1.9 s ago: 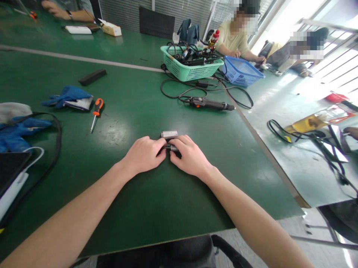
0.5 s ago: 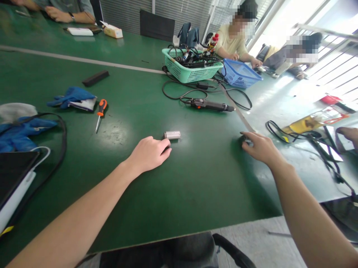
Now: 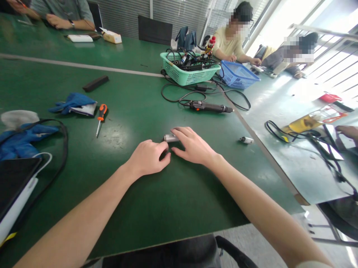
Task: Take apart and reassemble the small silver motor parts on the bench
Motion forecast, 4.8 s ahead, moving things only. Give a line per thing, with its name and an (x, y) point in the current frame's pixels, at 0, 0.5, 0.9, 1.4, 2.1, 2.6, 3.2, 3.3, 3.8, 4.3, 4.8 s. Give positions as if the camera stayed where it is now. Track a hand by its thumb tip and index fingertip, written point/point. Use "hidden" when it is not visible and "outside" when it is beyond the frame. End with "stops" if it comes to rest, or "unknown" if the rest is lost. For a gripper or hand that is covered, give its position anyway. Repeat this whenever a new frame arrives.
long silver cylindrical motor: (172, 138) (178, 151) stops
right hand: (174, 148)/(169, 132) (177, 156)/(172, 149) (177, 155)/(172, 147) (177, 156)/(170, 148) stops

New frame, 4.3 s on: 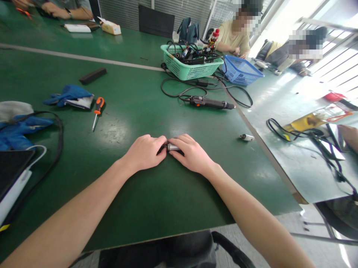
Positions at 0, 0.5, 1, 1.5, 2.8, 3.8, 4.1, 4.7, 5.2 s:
right hand: (171, 152)/(166, 143) (172, 152)/(166, 143) (172, 152)/(166, 143) (171, 152)/(166, 143) (172, 151)/(166, 144) (173, 151)/(166, 143) (173, 151)/(167, 143) (173, 151)/(167, 142) (189, 138)/(178, 133)

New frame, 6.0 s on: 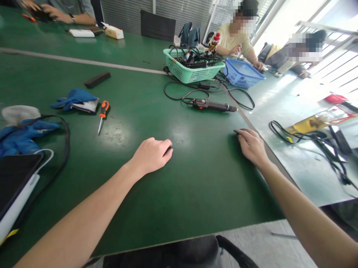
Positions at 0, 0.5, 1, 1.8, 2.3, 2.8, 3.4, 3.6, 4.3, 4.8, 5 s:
short silver motor with black end: hidden hidden (172, 143) (181, 150) stops
small black block: (168, 149) (160, 140) (162, 140) (166, 144) (167, 151) stops
left hand: (170, 150)/(169, 150) (156, 145)/(159, 138) (158, 145)/(163, 132) (162, 146)/(170, 132) (167, 152)/(166, 154) (169, 154)/(167, 155) stops
right hand: (240, 136)/(234, 131) (166, 139)/(159, 135) (180, 141)/(175, 133) (180, 153)/(175, 148) (177, 154)/(176, 151) stops

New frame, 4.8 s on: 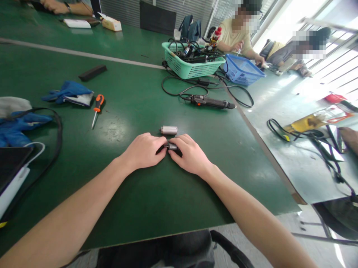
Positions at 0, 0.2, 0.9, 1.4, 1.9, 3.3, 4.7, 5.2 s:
right hand: (171, 151)/(168, 145) (171, 151)/(168, 145) (171, 151)/(167, 145) (171, 151)/(167, 145) (172, 151)/(168, 145) (171, 151)/(168, 145) (172, 151)/(163, 147) (221, 137)/(215, 131)

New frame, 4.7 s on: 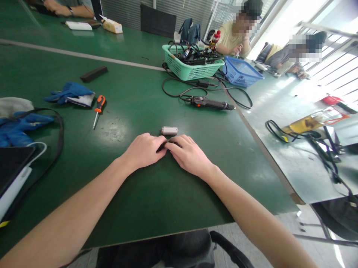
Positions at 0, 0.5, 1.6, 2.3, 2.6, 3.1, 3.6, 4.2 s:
long silver cylindrical motor: (169, 131) (169, 131) (164, 132) (176, 146) stops
small black block: (162, 146) (163, 145) (157, 133) (164, 146) stops
left hand: (164, 148)/(163, 146) (163, 146)/(163, 146) (154, 138)/(153, 134) (165, 147)/(165, 145) stops
right hand: (172, 151)/(164, 147) (220, 137)/(214, 131) (160, 137)/(157, 128) (172, 152)/(168, 142) stops

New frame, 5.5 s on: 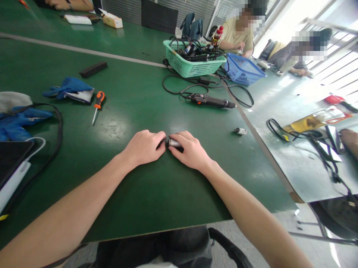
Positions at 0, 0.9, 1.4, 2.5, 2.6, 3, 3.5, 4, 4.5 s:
short silver motor with black end: (241, 131) (241, 131) (241, 131) (241, 131) (237, 131) (222, 132) (198, 134) (168, 136) (175, 143)
long silver cylindrical motor: (175, 143) (175, 143) (175, 143) hidden hidden hidden hidden (168, 128) (168, 130)
small black block: (163, 141) (163, 142) (164, 143) (162, 140) (161, 140) (162, 137) (156, 130) (159, 136) (161, 137)
left hand: (163, 142)/(162, 142) (165, 143)/(162, 144) (166, 144)/(163, 144) (166, 142)/(162, 140) (166, 142)/(162, 140) (162, 139)/(163, 137) (154, 134)/(156, 130) (158, 136)/(163, 125) (159, 136)/(163, 125)
right hand: (171, 148)/(167, 139) (171, 147)/(168, 139) (171, 147)/(168, 139) (230, 122)/(227, 118) (232, 125)/(229, 122) (201, 127)/(195, 124) (161, 131)/(154, 124) (170, 142)/(165, 137) (175, 148)/(170, 142)

